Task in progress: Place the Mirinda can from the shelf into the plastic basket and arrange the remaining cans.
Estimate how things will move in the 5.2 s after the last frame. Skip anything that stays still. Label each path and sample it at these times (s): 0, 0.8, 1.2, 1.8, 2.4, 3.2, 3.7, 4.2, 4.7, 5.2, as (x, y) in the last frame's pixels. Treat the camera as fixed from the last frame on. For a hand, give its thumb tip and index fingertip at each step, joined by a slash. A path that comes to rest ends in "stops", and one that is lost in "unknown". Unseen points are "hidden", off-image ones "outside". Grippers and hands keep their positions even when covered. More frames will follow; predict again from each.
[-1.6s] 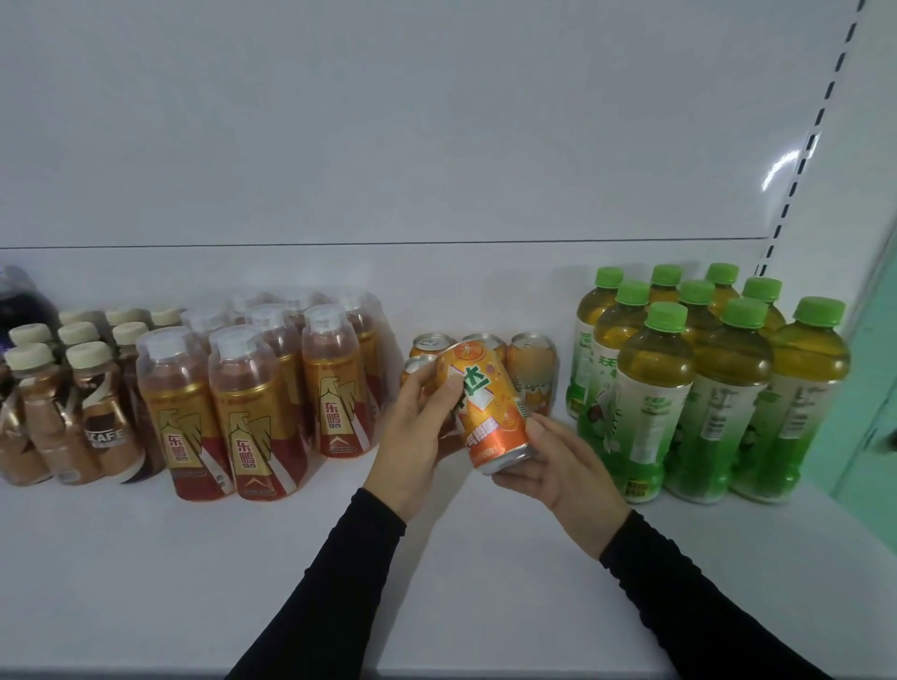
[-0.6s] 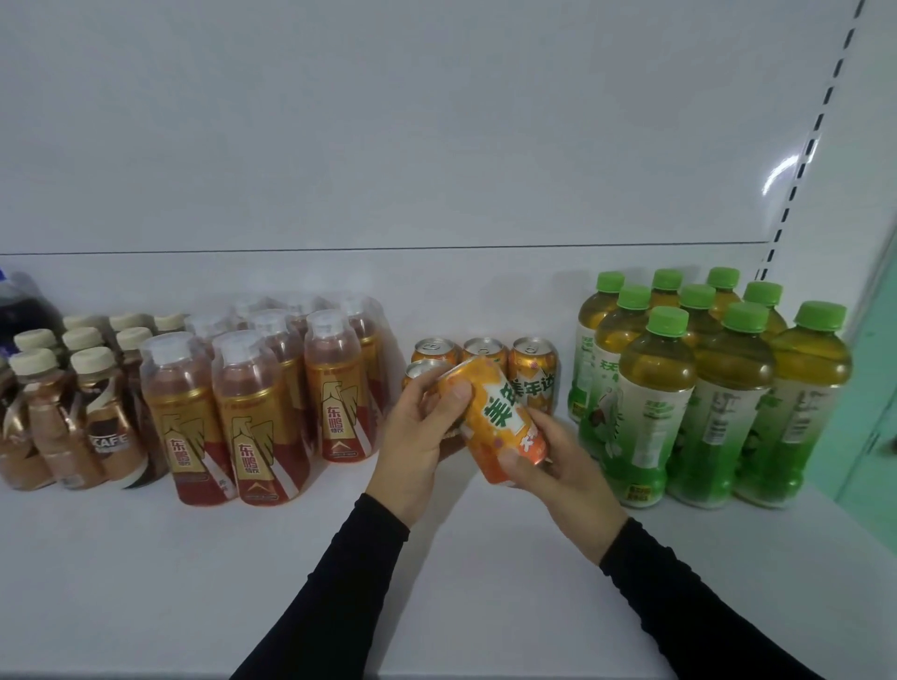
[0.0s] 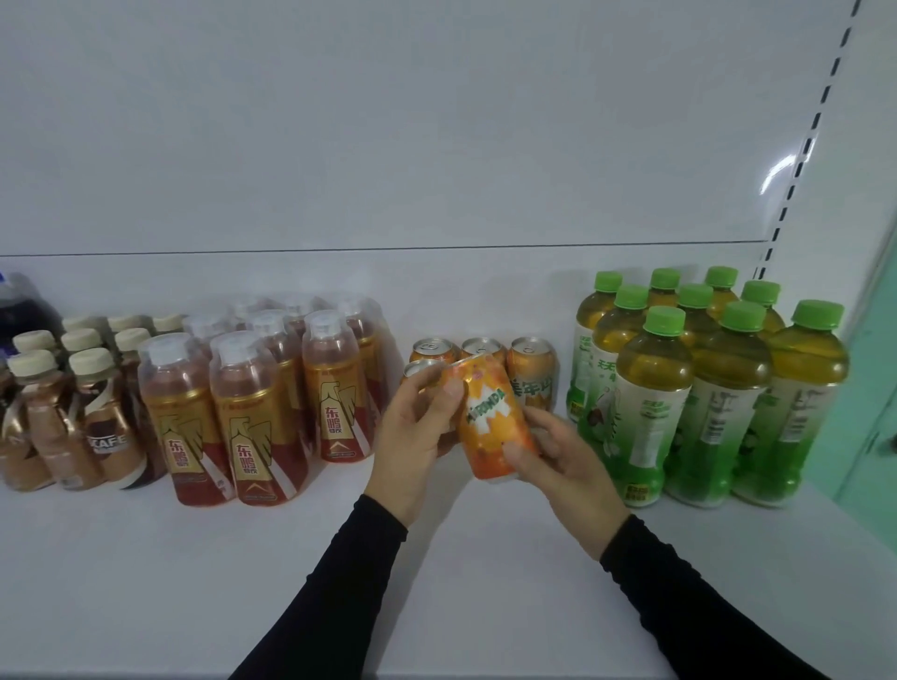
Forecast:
orange Mirinda can: (489, 416) (513, 387) (536, 387) (521, 400) (521, 400) (575, 453) outside hidden hidden outside
left hand: (459, 386)/(456, 364) (485, 351)/(502, 363) (503, 355)/(523, 387) (502, 364)/(524, 384) (524, 432)/(505, 355) (562, 435)/(562, 403) outside unknown
right hand: (496, 448)/(507, 409) (495, 460)/(533, 355) (521, 439)/(550, 351) (514, 451)/(534, 363) (508, 461)/(531, 386) (642, 509)/(680, 438) outside unknown

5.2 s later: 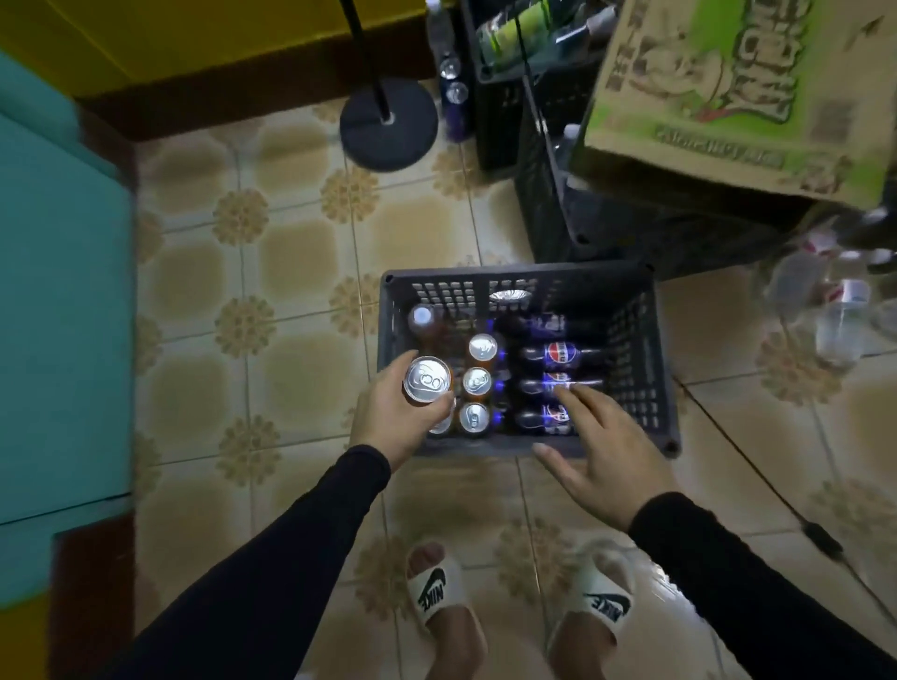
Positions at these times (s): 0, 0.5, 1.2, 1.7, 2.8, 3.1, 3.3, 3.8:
left hand: (455, 397)/(421, 356) (453, 389)/(433, 371) stops
right hand: (537, 441)/(556, 381) (512, 413)/(529, 388) stops

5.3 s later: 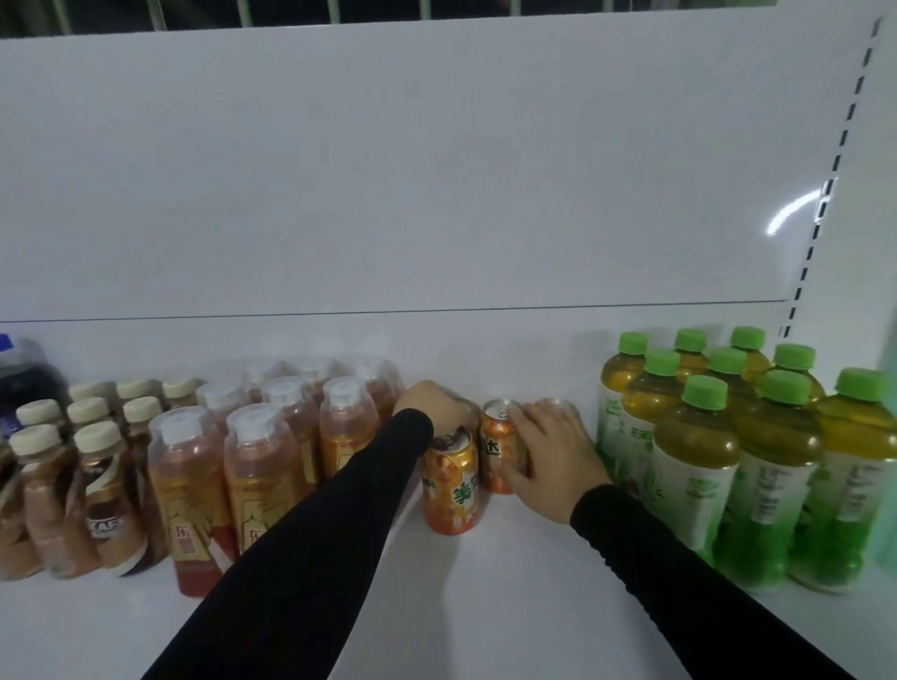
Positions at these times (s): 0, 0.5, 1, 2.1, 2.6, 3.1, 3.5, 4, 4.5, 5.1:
orange Mirinda can: (460, 418) (453, 358) (481, 426) (486, 486) (500, 482) (490, 472) (486, 473) (495, 476) (503, 471) (511, 474)
left hand: (475, 417)/(461, 417) (480, 324)/(447, 315) (493, 359)/(478, 365) (483, 458)/(477, 426) (487, 439)/(486, 430) (492, 433)/(477, 414) (488, 432)/(480, 412) (493, 425)/(492, 409) (503, 429)/(498, 409) (511, 436)/(500, 404)
right hand: (495, 459)/(507, 414) (493, 434)/(514, 388) (466, 483)/(488, 425) (506, 532)/(496, 479) (495, 525)/(517, 464) (478, 531)/(512, 456) (484, 513)/(497, 464) (497, 518)/(499, 465) (510, 513)/(518, 460) (513, 513)/(518, 445)

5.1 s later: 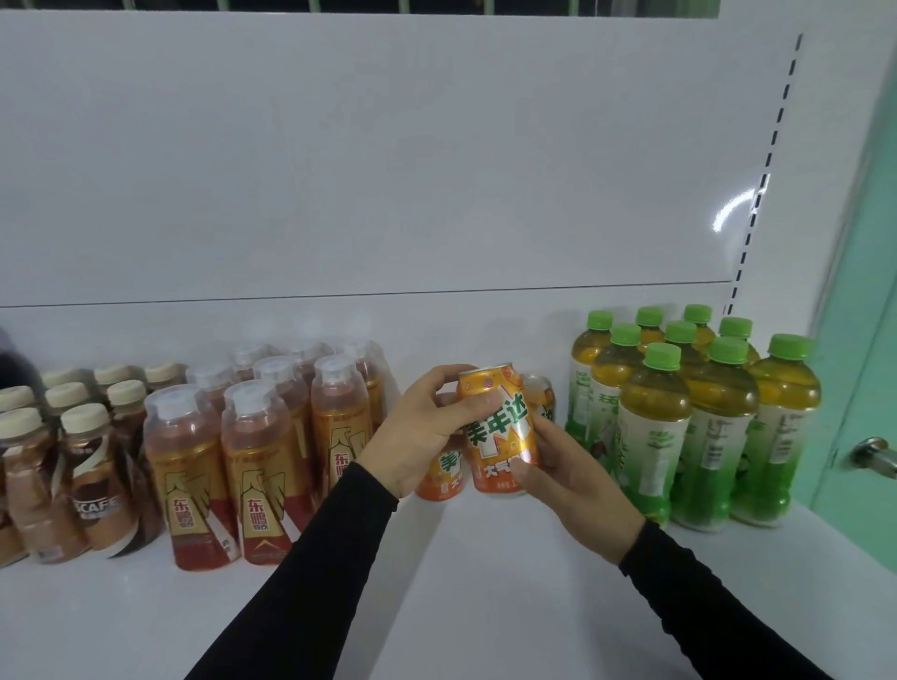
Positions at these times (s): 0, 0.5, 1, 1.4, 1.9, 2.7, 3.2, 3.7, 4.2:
orange Mirinda can: (498, 429) (504, 405) (508, 402) (527, 405) (514, 407) (439, 340) (444, 392) (443, 385) hidden
orange Mirinda can: hidden hidden hidden (503, 420) (503, 420) (503, 420) (503, 420) (503, 420) (519, 405)
left hand: (495, 399)/(484, 374) (487, 343)/(499, 385) (498, 341)/(499, 377) (521, 433)/(524, 361) (536, 417)/(522, 359) (458, 302)/(427, 316) (465, 378)/(434, 387) (462, 376)/(442, 380) (502, 404)/(491, 392)
right hand: (501, 462)/(501, 409) (489, 474)/(521, 373) (499, 470)/(527, 372) (504, 461)/(522, 400) (497, 451)/(514, 389) (499, 522)/(520, 464) (499, 532)/(518, 486) stops

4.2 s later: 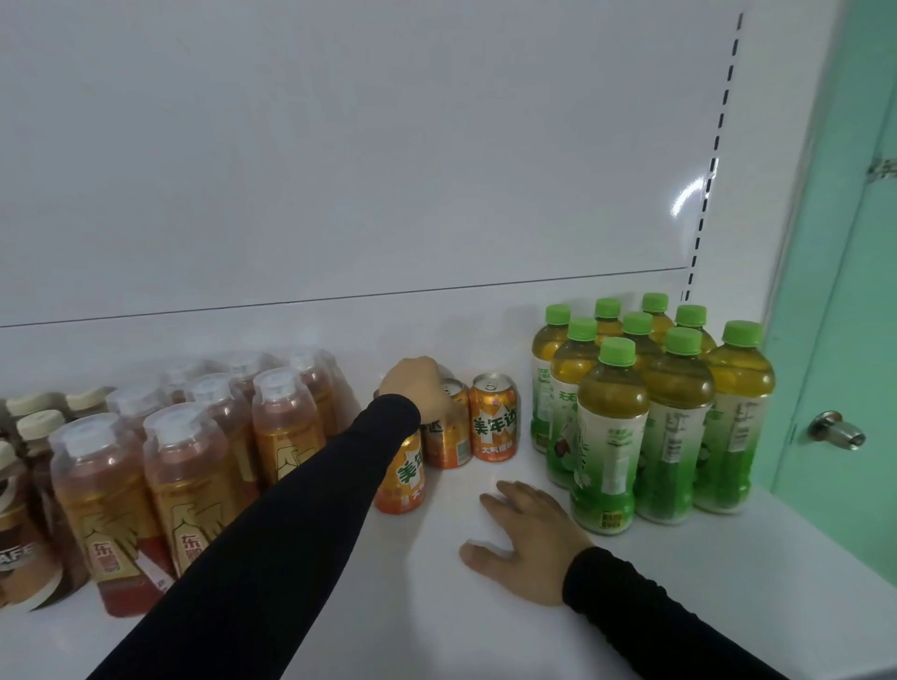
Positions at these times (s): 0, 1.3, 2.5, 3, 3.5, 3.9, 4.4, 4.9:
orange Mirinda can: (447, 426) (387, 484) (429, 463) (436, 460) (440, 459) (444, 454) (450, 443) (454, 412)
left hand: (463, 406)/(452, 395) (445, 386)/(449, 396) (445, 377)/(447, 388) (443, 376)/(446, 389) (450, 378)/(448, 388) (453, 369)/(449, 381) (451, 369)/(445, 380) (457, 366)/(444, 369)
right hand: (463, 544)/(483, 487) (475, 445)/(460, 431) (492, 450)/(471, 439) (496, 457)/(475, 438) (486, 467)/(465, 439) (462, 482)/(470, 418) (464, 475)/(471, 416) (460, 476)/(491, 373)

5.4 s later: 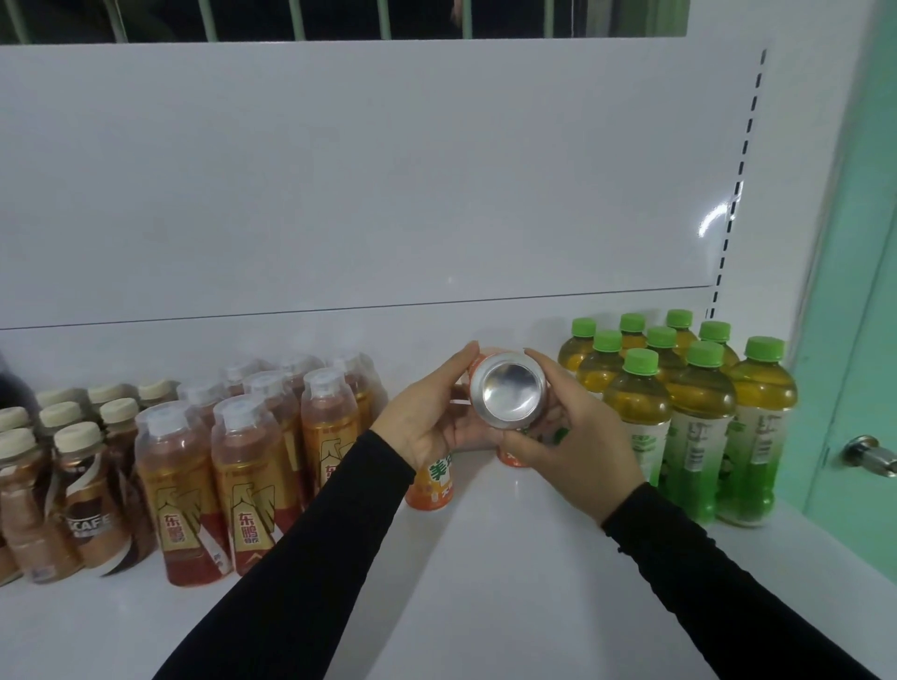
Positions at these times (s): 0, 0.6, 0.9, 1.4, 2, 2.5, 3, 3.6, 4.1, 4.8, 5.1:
orange Mirinda can: (506, 390) (508, 394) (513, 402) (500, 407) (476, 402) (474, 429) (471, 445) (471, 445) (471, 445) hidden hidden
orange Mirinda can: (516, 449) (516, 449) (516, 449) (516, 449) (516, 449) (516, 449) (529, 418) (539, 405) (486, 435) (471, 437) (470, 438)
left hand: (483, 344)/(496, 374) (516, 381)/(508, 347) (513, 438)/(512, 367) (512, 389)/(505, 332) (498, 371)/(485, 351) (489, 397)/(484, 382) (539, 394)/(511, 368) (543, 383)/(511, 352) (510, 383)/(477, 362) (476, 382)/(459, 373) (473, 373)/(481, 383)
right hand: (490, 430)/(509, 354) (497, 444)/(507, 401) (493, 451)/(522, 391) (484, 453)/(499, 401) (504, 539)/(530, 484) (503, 541)/(528, 490) (503, 541)/(527, 491) (512, 510)/(528, 491) (481, 472)/(507, 425) (492, 452)/(496, 436) (524, 444)/(493, 443)

